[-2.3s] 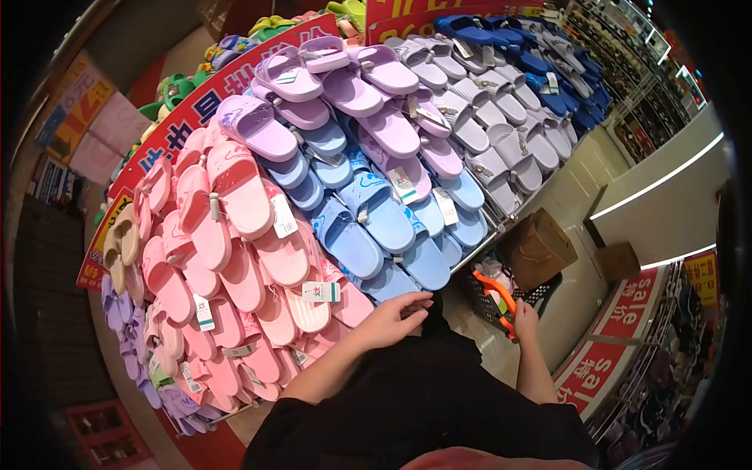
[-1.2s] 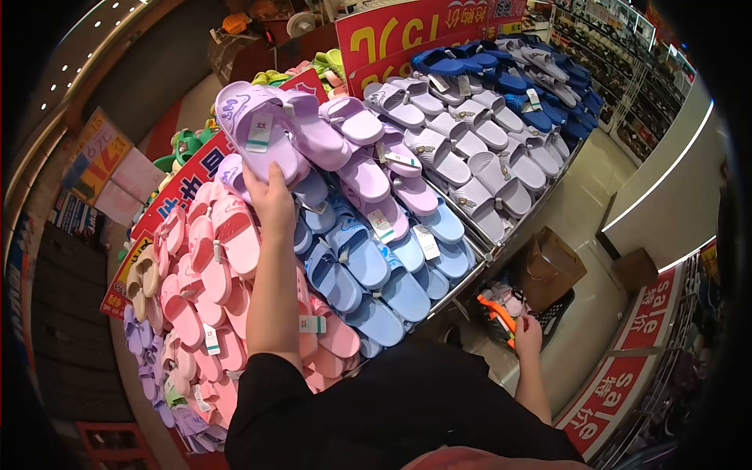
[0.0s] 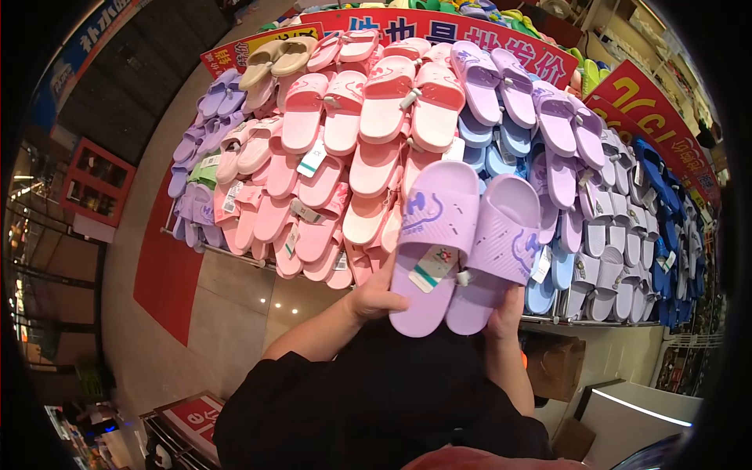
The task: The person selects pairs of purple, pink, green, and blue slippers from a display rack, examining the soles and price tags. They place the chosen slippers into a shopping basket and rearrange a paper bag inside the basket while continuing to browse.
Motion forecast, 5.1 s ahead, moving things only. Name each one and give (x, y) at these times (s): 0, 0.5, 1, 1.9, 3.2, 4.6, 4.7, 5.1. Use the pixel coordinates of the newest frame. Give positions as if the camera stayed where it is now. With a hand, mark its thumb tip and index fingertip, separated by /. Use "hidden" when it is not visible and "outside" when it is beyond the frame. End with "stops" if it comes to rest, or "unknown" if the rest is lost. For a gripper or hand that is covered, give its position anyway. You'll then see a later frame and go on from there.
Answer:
pair of purple slippers: (465, 247) (442, 253) (452, 248) (531, 316) (488, 231) (568, 318) (573, 338) (561, 371)
left hand: (410, 308)/(434, 239) (366, 231)/(424, 215) (370, 217)/(427, 208) (496, 351)/(523, 352) unknown
right hand: (518, 284)/(506, 252) (491, 270)/(488, 243) (534, 259)/(505, 238) (555, 273)/(536, 239) (495, 281)/(496, 260) (563, 335)/(553, 315) (573, 345)/(567, 327) (561, 377)/(558, 372)

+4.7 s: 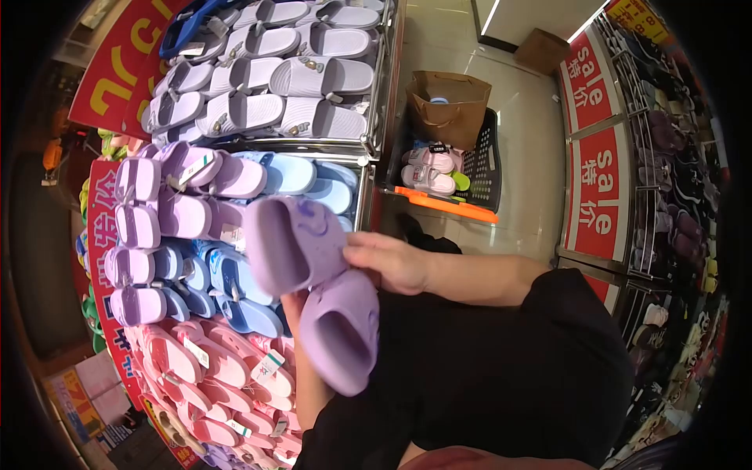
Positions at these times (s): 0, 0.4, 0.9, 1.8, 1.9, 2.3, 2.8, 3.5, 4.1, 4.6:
pair of purple slippers: (317, 288) (436, 140) (440, 166) (431, 179) stops
pair of purple slippers: (139, 202) (139, 202) (139, 202) (139, 202) (139, 202) (135, 212) (116, 284) (244, 377) (233, 382) (206, 420)
right hand: (345, 248)/(322, 253) (447, 134)/(441, 135) (455, 161)/(456, 167) (218, 192)/(213, 181) (180, 188)/(186, 165) (135, 186)/(151, 192) (151, 232)/(159, 238) (271, 321)/(273, 321) (240, 336)/(242, 340) (245, 323)/(234, 333)

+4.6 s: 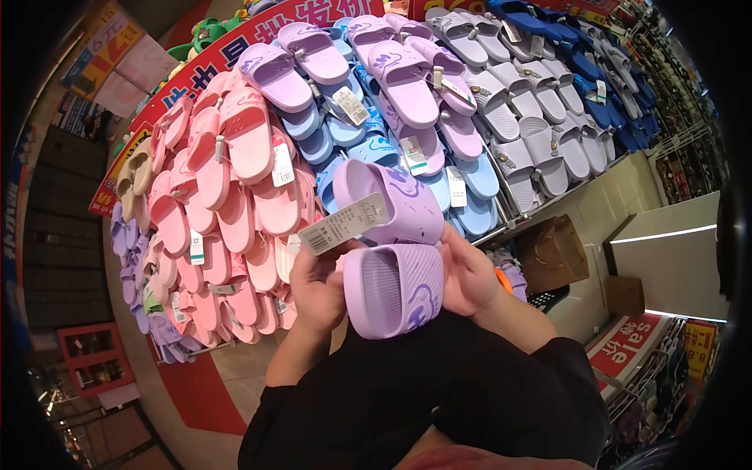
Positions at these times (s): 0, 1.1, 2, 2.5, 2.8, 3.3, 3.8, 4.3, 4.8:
pair of purple slippers: (394, 247) (455, 215) (539, 285) (521, 268) stops
pair of purple slippers: (294, 65) (294, 65) (294, 65) (294, 65) (294, 65) (294, 65) (299, 56) (498, 189) (445, 203)
left hand: (343, 274)/(344, 225) (385, 265)/(400, 263) (459, 247)/(465, 230) (445, 256)/(446, 241) (428, 245)/(425, 230) (328, 87)/(330, 92) (336, 73)/(337, 74) (466, 284)/(472, 256) (354, 249)/(365, 243)
right hand: (452, 224)/(407, 211) (460, 241)/(454, 211) (546, 272)/(545, 275) (519, 259)/(516, 260) (507, 253)/(503, 253) (508, 250)/(507, 244) (506, 263)/(505, 256) (518, 272)/(497, 208) (499, 232)/(454, 204)

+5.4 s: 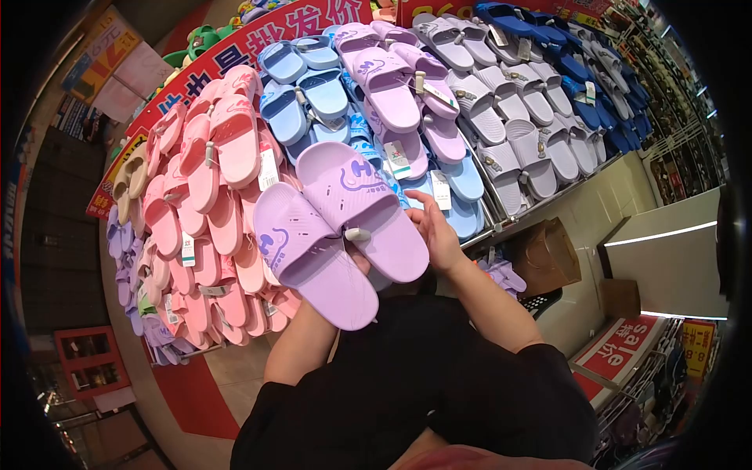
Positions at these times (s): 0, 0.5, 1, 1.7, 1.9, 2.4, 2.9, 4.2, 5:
pair of purple slippers: (338, 231) (310, 217) (303, 228) (351, 230) (349, 225) (458, 203) (459, 219) (501, 285) (501, 285)
left hand: (323, 216)/(353, 189) (292, 204)/(318, 174) (284, 232)/(307, 202) (322, 225)/(350, 200) (325, 229)/(352, 203) (436, 272)/(413, 201) (427, 266)/(407, 211) (422, 275)/(415, 249) (353, 303)/(349, 285)
right hand: (433, 204)/(403, 198) (367, 321)/(356, 310) (445, 213)/(421, 232) (429, 230)/(425, 211) (415, 247)/(416, 223) (442, 221)/(432, 197) (458, 233)/(459, 205) (528, 237)/(532, 236) (412, 75)/(412, 78)

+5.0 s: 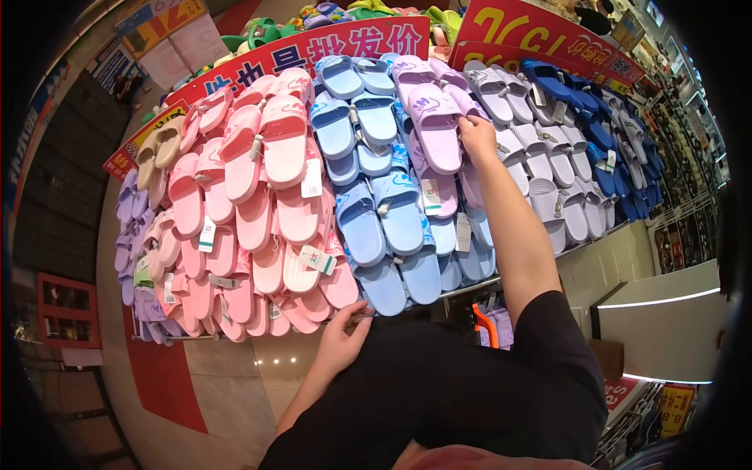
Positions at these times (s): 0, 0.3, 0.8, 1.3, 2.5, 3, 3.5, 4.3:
pair of purple slippers: (449, 123) (423, 152) (370, 253) (359, 244) (370, 253) (466, 260) (537, 330) (503, 313)
left hand: (370, 322)/(368, 305) (365, 293)/(368, 272) (324, 247)/(375, 231) (316, 248)/(365, 226) (365, 252)/(389, 238) (437, 270)/(442, 251) (457, 270)/(465, 270) (425, 285)/(428, 277)
right hand: (461, 121)/(459, 123) (458, 159)/(457, 168) (420, 240)/(405, 230) (419, 281)/(421, 267) (460, 298)/(449, 271) (527, 300)/(516, 277) (540, 321)/(535, 320) (550, 246)/(550, 238)

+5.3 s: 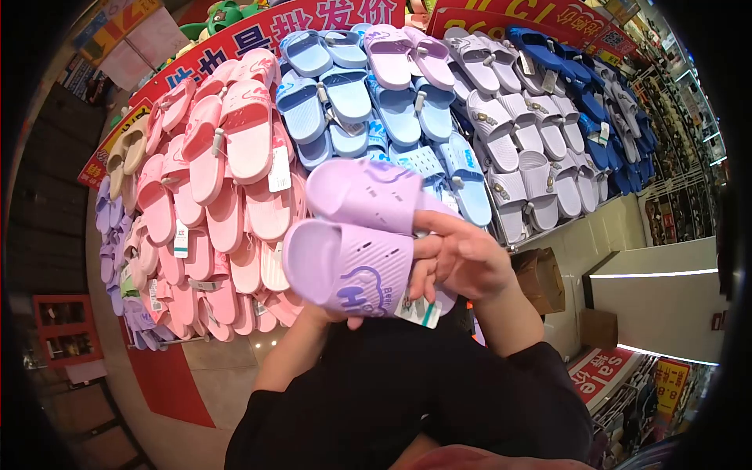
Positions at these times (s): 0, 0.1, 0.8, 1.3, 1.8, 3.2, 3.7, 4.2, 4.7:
pair of purple slippers: (367, 241) (357, 247) (401, 235) (446, 228) (346, 243) (321, 234) (334, 233) (388, 234) (513, 261)
left hand: (366, 284)/(368, 235) (353, 265)/(376, 227) (379, 291)/(378, 206) (407, 286)/(366, 215) (322, 244)/(360, 220) (322, 232)/(351, 215) (363, 235)/(383, 215) (444, 255)/(449, 233) (525, 276)/(529, 251)
right hand: (465, 243)/(401, 220) (422, 251)/(387, 225) (393, 252)/(392, 221) (447, 219)/(429, 193) (414, 262)/(394, 235) (434, 278)/(409, 252) (444, 292)/(437, 262) (478, 308)/(486, 276) (547, 292)/(556, 279)

